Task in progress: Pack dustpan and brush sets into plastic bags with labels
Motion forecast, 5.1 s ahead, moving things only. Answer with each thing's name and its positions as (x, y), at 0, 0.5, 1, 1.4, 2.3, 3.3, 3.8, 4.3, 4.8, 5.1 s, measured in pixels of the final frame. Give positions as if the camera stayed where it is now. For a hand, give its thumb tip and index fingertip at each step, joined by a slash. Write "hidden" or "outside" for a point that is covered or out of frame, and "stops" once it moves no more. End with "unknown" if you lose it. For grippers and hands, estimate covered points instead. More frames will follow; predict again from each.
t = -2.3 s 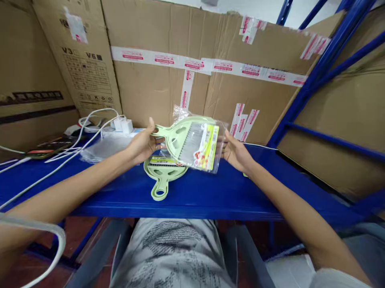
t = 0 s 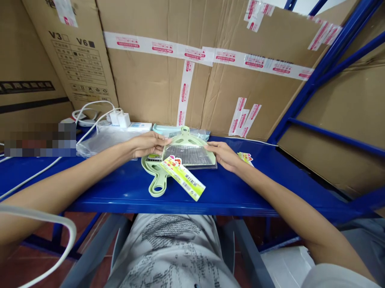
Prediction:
green dustpan and brush set in clear bag: (188, 150) (183, 153) (187, 155) (186, 153) (188, 149) (188, 150) (190, 136) (194, 127) (204, 136) (227, 152)
yellow-green paper label: (184, 178) (184, 178) (184, 189) (178, 187) (183, 157) (185, 152) hidden hidden hidden (222, 149)
left hand: (175, 145)/(171, 145) (175, 144)/(167, 143) (177, 147)/(169, 136) (174, 146)/(171, 131) (169, 150)/(172, 152) (163, 153)/(173, 154) (168, 132)/(168, 134) (170, 118)/(169, 123) (174, 123)/(175, 128) (174, 124)/(185, 126)
right hand: (202, 146)/(202, 144) (196, 153)/(195, 142) (186, 209)/(172, 197) (196, 192)/(185, 198) (188, 174)/(181, 163) (211, 156)/(201, 152) (219, 133)/(213, 127) (229, 120)/(222, 114) (244, 112)/(237, 113) (255, 108)/(244, 114)

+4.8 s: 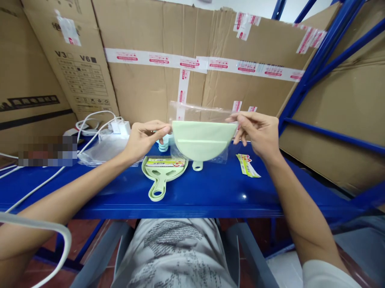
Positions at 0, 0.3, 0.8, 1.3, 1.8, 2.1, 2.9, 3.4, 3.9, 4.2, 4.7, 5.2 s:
green dustpan and brush set in clear bag: (202, 140) (224, 155) (215, 158) (197, 147) (194, 144) (189, 140) (190, 145) (191, 142) (225, 142) (237, 142) (230, 146) (224, 145)
yellow-green paper label: hidden (219, 152) (212, 151) (200, 141) (198, 141) (194, 138) (196, 144) (198, 142) (230, 140) (241, 140) (229, 142) (222, 142)
left hand: (172, 129)/(173, 133) (172, 131)/(183, 132) (185, 147)/(189, 146) (172, 136)/(172, 139) (169, 133)/(168, 136) (165, 130)/(165, 133) (168, 135)/(167, 137) (169, 136)/(171, 138) (165, 135)/(169, 135) (168, 141)/(170, 140) stops
right hand: (237, 116)/(231, 117) (247, 112)/(238, 117) (258, 116)/(239, 120) (222, 129)/(228, 123) (215, 137)/(226, 121) (216, 136)/(214, 134) (203, 150)/(200, 141) (205, 143)/(208, 135) unknown

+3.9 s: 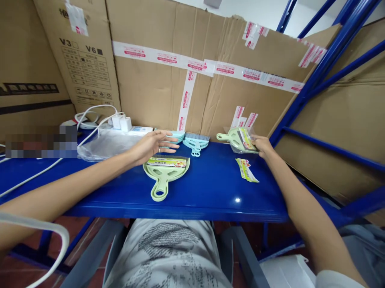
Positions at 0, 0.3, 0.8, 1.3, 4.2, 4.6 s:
green dustpan and brush set in clear bag: (226, 146) (236, 147) (229, 150) (224, 149) stops
yellow-green paper label: (231, 145) (241, 145) (229, 146) (222, 146) stops
left hand: (169, 135)/(172, 136) (171, 141)/(173, 140) (172, 140)/(173, 141) (171, 138)/(173, 141) outside/(127, 273) (169, 201)/(168, 189)

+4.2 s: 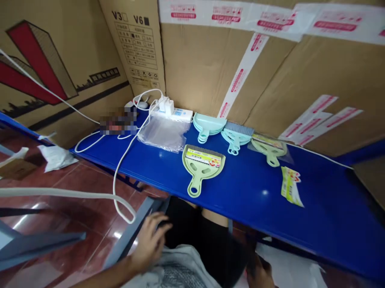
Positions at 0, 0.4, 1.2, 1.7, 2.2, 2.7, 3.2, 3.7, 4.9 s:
green dustpan and brush set with label: (203, 165) (202, 165) (226, 182) (237, 171) (245, 166) (272, 153) (264, 153) (248, 155) (244, 152)
clear plastic bag: (164, 132) (164, 132) (164, 132) (164, 132) (168, 137) (196, 159) (212, 173) (212, 186) (225, 157)
left hand: (158, 231)/(170, 224) (200, 199)/(200, 191) (195, 194)/(188, 199) (188, 144)/(186, 137) (155, 131)/(156, 131) (205, 135)/(206, 133) (219, 158)/(216, 159) (224, 161)/(222, 164) (209, 117)/(208, 125)
right hand: (252, 262)/(242, 246) (237, 250)/(229, 237) (247, 161)/(237, 167) (252, 155)/(245, 157) (264, 151)/(257, 150) (295, 143)/(288, 145) (287, 145)/(284, 145) (251, 143)/(249, 142) (266, 141)/(263, 144)

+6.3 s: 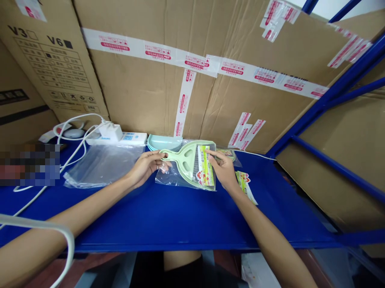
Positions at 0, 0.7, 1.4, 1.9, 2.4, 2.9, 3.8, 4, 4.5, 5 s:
green dustpan and brush set with label: (195, 164) (191, 161) (188, 160) (190, 161) (192, 163) (240, 147) (223, 154) stops
clear plastic bag: (183, 170) (190, 166) (191, 164) (192, 166) (194, 167) (240, 148) (223, 154) stops
light blue dustpan: (164, 142) (164, 142) (164, 142) (164, 142) (164, 142) (164, 142) (164, 143) (165, 143) (166, 143) (199, 184)
light blue dustpan: (164, 147) (164, 147) (164, 147) (164, 147) (164, 147) (164, 147) (167, 148) (168, 147) (167, 148) (219, 201)
left hand: (167, 155)/(167, 157) (162, 147)/(161, 151) (160, 144)/(158, 148) (162, 146)/(160, 150) (166, 149)/(164, 153) (168, 151)/(172, 153) (159, 151)/(165, 153) (163, 160)/(162, 159) (163, 155)/(159, 158) (189, 235)/(197, 232)
right hand: (208, 156)/(204, 150) (209, 154)/(209, 154) (204, 160)/(203, 156) (200, 164)/(203, 150) (202, 162)/(208, 150) (242, 139)/(234, 134) (225, 169)/(222, 166) (223, 162)/(222, 157) (213, 164)/(209, 167) (239, 153)/(232, 154)

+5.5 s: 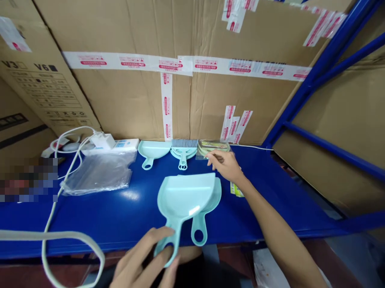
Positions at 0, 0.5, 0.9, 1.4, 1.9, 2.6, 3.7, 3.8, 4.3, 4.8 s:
light blue dustpan: (183, 198) (150, 201) (135, 205) (152, 199) (152, 197) stops
light blue dustpan: (209, 197) (201, 195) (203, 195) (203, 194) (200, 191) stops
bunch of yellow-green paper labels: (236, 188) (236, 188) (236, 188) (236, 188) (236, 188) (236, 188) (232, 178) (233, 176) (237, 175) (226, 169)
left hand: (167, 260)/(184, 250) (143, 252)/(150, 243) (14, 219)/(30, 211) (171, 173)/(174, 172) (162, 188)/(170, 183) (161, 181)/(170, 175) (159, 178)/(166, 178) (159, 178)/(166, 178) (136, 152)/(140, 153) (153, 169)/(154, 166)
right hand: (207, 155)/(205, 161) (197, 191)/(191, 180) (200, 189)/(195, 179) (193, 189)/(190, 177) (191, 186)/(189, 175) (231, 157)/(236, 155) (231, 168)/(232, 166) (233, 167)/(233, 165) (234, 160)/(236, 156) (183, 170)/(180, 164)

